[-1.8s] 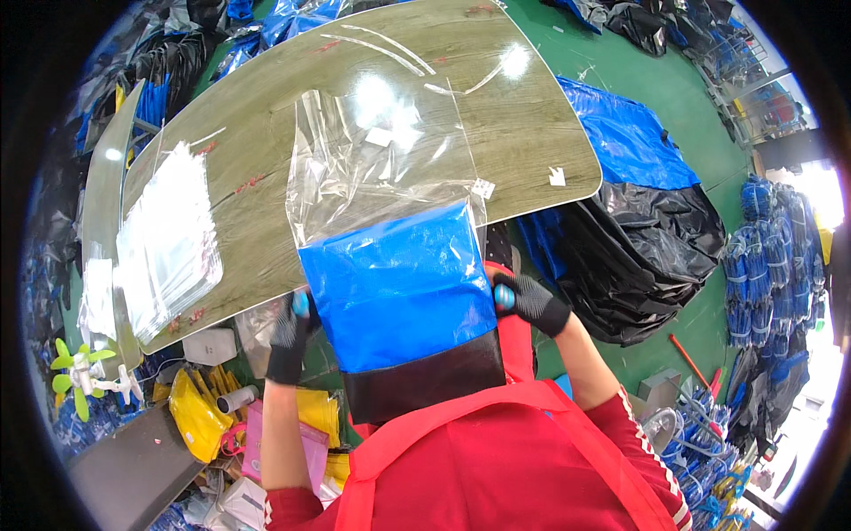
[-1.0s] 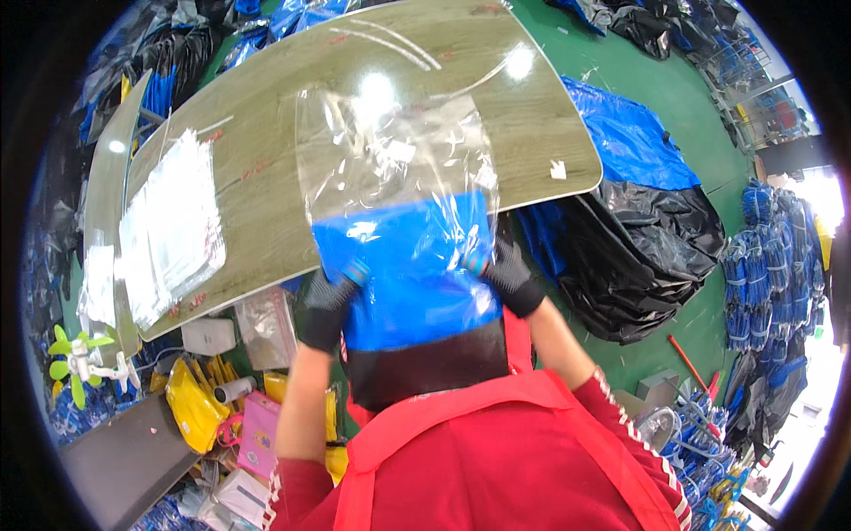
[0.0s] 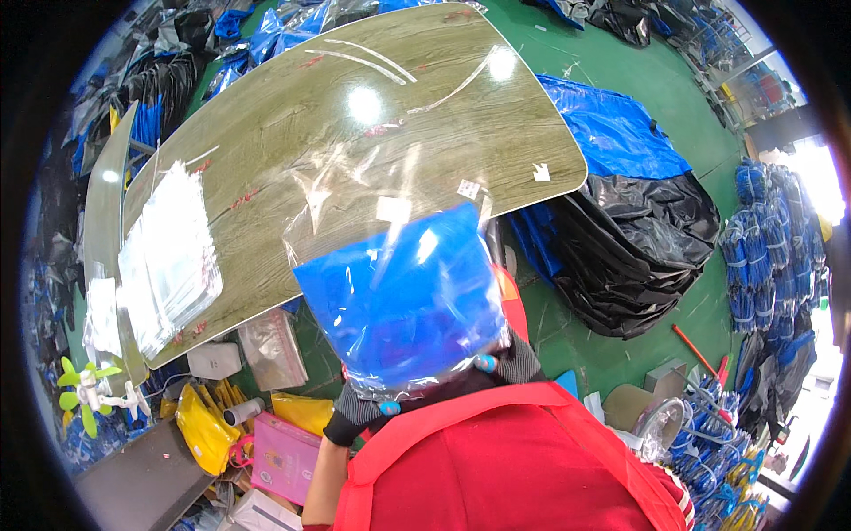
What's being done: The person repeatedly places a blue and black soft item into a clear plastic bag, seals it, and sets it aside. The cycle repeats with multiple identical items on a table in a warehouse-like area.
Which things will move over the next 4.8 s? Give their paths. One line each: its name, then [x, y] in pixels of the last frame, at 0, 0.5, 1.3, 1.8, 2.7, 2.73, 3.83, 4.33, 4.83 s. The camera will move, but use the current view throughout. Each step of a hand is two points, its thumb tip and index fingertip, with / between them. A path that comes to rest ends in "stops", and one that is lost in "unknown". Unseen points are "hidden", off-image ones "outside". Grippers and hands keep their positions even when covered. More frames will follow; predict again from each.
blue and black tarp bag: [406, 305] [369, 208] [390, 138] [386, 152] [325, 31] [328, 31] [404, 255] [422, 275] [412, 283]
clear plastic bag: [396, 272] [291, 213] [387, 204] [384, 166] [325, 24] [328, 25] [385, 189] [417, 252] [406, 254]
left hand: [396, 401]/[384, 359] [431, 340]/[424, 316] [264, 152]/[247, 119] [209, 186]/[230, 145] [174, 82]/[175, 82] [170, 70]/[170, 72] [185, 113]/[204, 112] [336, 205]/[338, 204] [299, 163]/[318, 157]
right hand: [477, 359]/[478, 311] [469, 226]/[488, 151] [474, 166]/[502, 91] [521, 148]/[512, 81] outside outside [534, 17]/[517, 18] [461, 150]/[455, 170] [485, 98]/[488, 84]

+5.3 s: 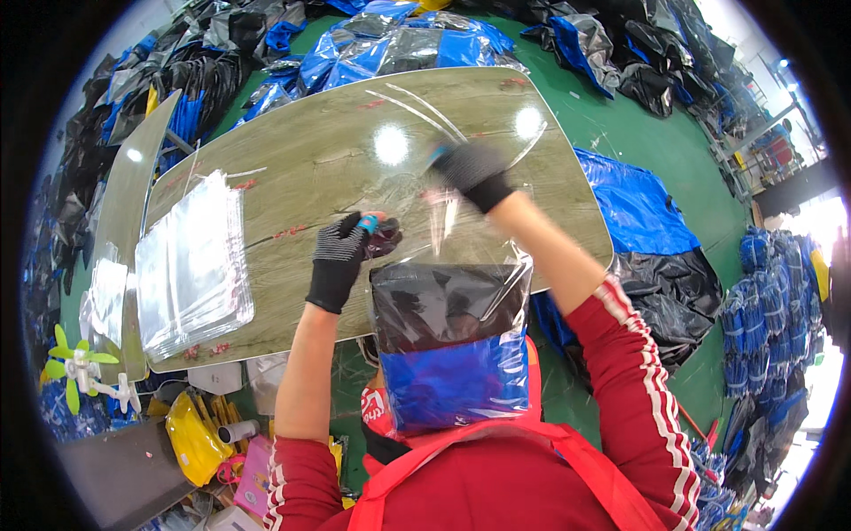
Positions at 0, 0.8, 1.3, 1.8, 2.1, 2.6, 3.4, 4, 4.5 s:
blue and black tarp bag: [452, 345] [455, 342] [451, 343] [381, 36] hidden hidden hidden hidden hidden
clear plastic bag: [449, 319] [456, 338] [449, 336] [381, 36] hidden hidden hidden hidden hidden
blue and black tarp bag: [652, 252] [652, 252] [652, 252] [648, 239] [655, 246] [655, 293] [587, 321] [452, 294] [436, 285]
thin adhesive backing strip: [412, 186] [514, 215] hidden hidden hidden hidden hidden hidden hidden
left hand: [366, 219]/[378, 216] [324, 318]/[338, 305] [402, 355]/[393, 328] [361, 60]/[363, 56] [458, 163]/[461, 168] [358, 165]/[376, 158] [268, 196]/[259, 178] [241, 287]/[244, 279] [205, 278]/[207, 290]
right hand: [447, 168]/[445, 159] [552, 317]/[533, 298] [459, 247]/[449, 202] [595, 219]/[603, 223] [610, 226]/[608, 228] [565, 438]/[553, 434] [642, 305]/[661, 305] [586, 233]/[608, 235] [627, 186]/[633, 194]

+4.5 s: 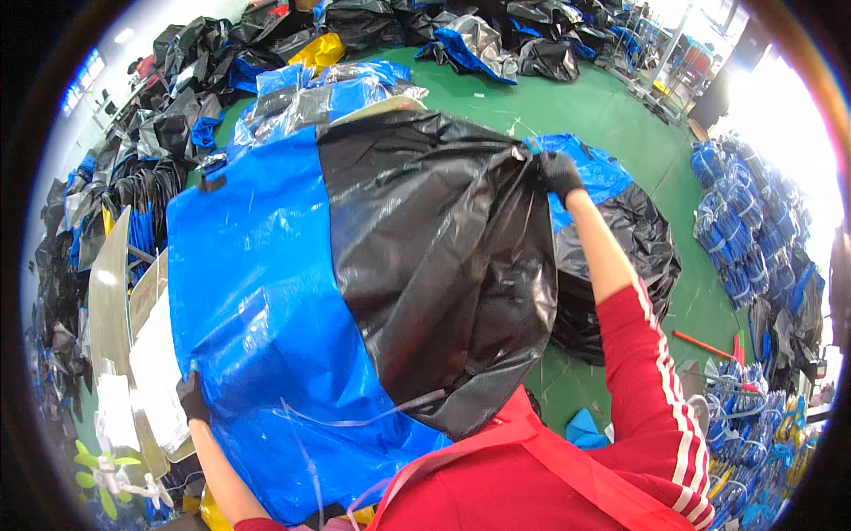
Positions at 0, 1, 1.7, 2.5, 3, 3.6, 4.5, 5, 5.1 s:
blue and black tarp bag: [352, 305] [441, 288] [321, 216] [335, 243] [311, 319] [333, 318] [312, 344] [489, 195] [458, 224]
left hand: [194, 366]/[199, 377] [379, 303]/[365, 261] [461, 322]/[463, 289] [378, 279]/[372, 243] [324, 365]/[304, 342] [259, 443]/[251, 438] [304, 331]/[284, 286] [345, 238]/[336, 212] [317, 216]/[304, 204]
right hand: [529, 156]/[540, 160] [596, 264]/[589, 268] [453, 82]/[460, 79] [483, 297]/[452, 283] [463, 316]/[431, 308] [507, 292]/[480, 295] [438, 261]/[415, 241] [530, 147]/[525, 112] [539, 153]/[524, 108]

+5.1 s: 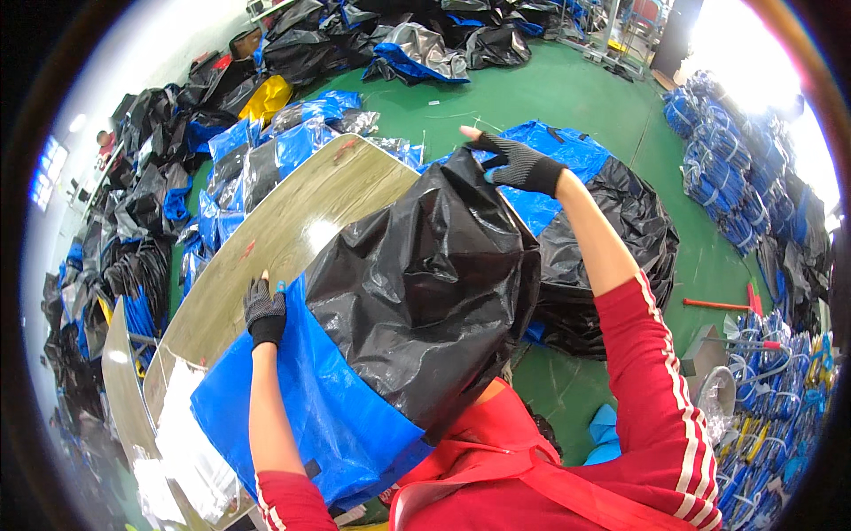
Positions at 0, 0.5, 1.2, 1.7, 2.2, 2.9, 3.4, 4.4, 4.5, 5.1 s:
blue and black tarp bag: [372, 339] [376, 342] [387, 335] [395, 345] [396, 369] [377, 351] [364, 368] [355, 360] [366, 359] [355, 348]
left hand: [285, 289]/[270, 279] [279, 313]/[274, 312] [417, 284]/[415, 246] [496, 280]/[495, 235] [392, 315]/[381, 281] [456, 336]/[469, 305] [417, 341]/[417, 312] [243, 456]/[235, 462] [215, 446]/[184, 454] [383, 336]/[341, 296]
right hand: [488, 173]/[458, 127] [475, 184]/[459, 172] [473, 145]/[469, 139] [516, 268]/[511, 252] [532, 250]/[544, 216] [468, 292]/[464, 286] [403, 269]/[415, 261] [401, 245]/[419, 237] [399, 246]/[416, 237] [395, 332]/[372, 306]

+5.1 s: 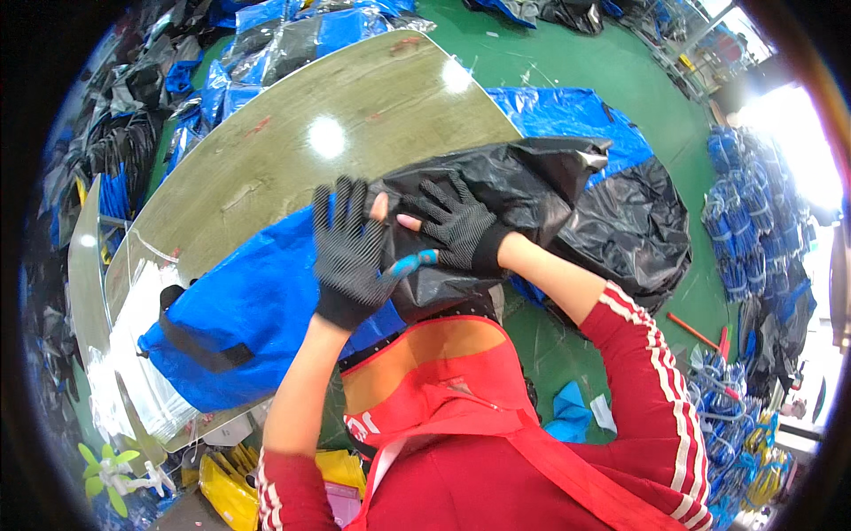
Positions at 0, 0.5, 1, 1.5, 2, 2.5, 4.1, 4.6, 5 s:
blue and black tarp bag: [372, 265] [377, 256] [321, 296] [325, 309] [336, 311] [317, 308] [428, 302] [418, 229] [418, 228]
clear plastic bag: hidden hidden hidden hidden [153, 359] [153, 359] [153, 359] [161, 361] [232, 310]
left hand: [413, 259]/[375, 202] [474, 253]/[440, 179] [479, 309]/[471, 270] [362, 283]/[346, 240] [232, 369]/[204, 358] [202, 400]/[211, 379] [351, 238]/[364, 227] [164, 334]/[158, 336] [275, 316]/[270, 309]
right hand: [420, 257]/[401, 220] [530, 177]/[545, 155] [402, 264]/[384, 237] [389, 247]/[399, 204] [286, 315]/[272, 275] [299, 339]/[281, 307] [500, 277]/[491, 245] [480, 218]/[472, 223] [486, 220]/[479, 221]

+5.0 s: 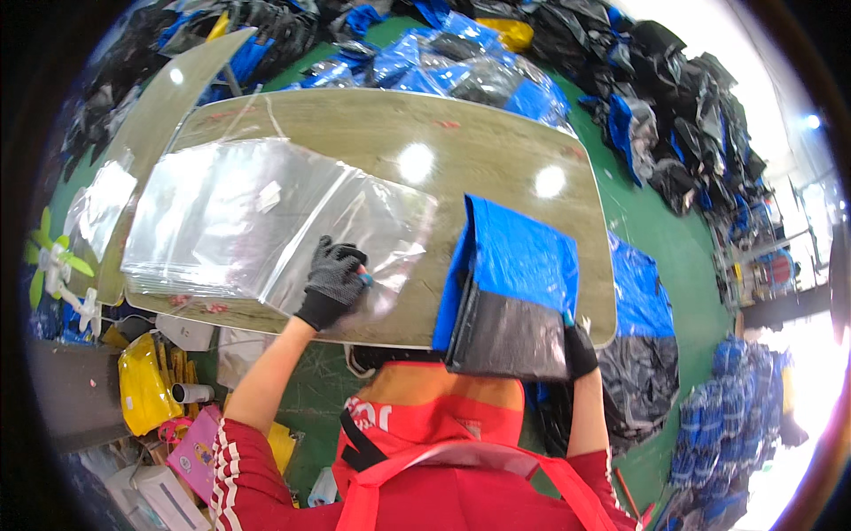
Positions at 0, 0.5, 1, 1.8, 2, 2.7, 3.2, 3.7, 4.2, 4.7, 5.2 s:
blue and black tarp bag: [512, 289] [494, 323] [397, 370] [401, 378] [407, 380] [403, 375] [410, 375] [408, 377] [411, 387] [402, 394] [394, 392]
clear plastic bag: [343, 239] [384, 269] [375, 253] [400, 263] [407, 262] [419, 260] [410, 256] [408, 257] [419, 269] [393, 266] [424, 264]
left hand: [356, 274]/[355, 266] [375, 268]/[369, 265] [353, 323]/[351, 312] [344, 328]/[329, 302] [347, 342]/[330, 311] [341, 306]/[331, 272] [344, 299]/[326, 270] [341, 321]/[319, 287] [345, 329]/[334, 303] [324, 344]/[321, 318] [337, 304]/[338, 294]
right hand: [569, 313]/[555, 311] [551, 308]/[542, 317] [449, 278]/[448, 288] [473, 289]/[461, 299] [483, 298]/[469, 294] [486, 310]/[490, 316] [479, 295]/[474, 299] [485, 293]/[475, 301] [490, 331]/[488, 332] [482, 326]/[473, 331] [477, 350]/[478, 353]

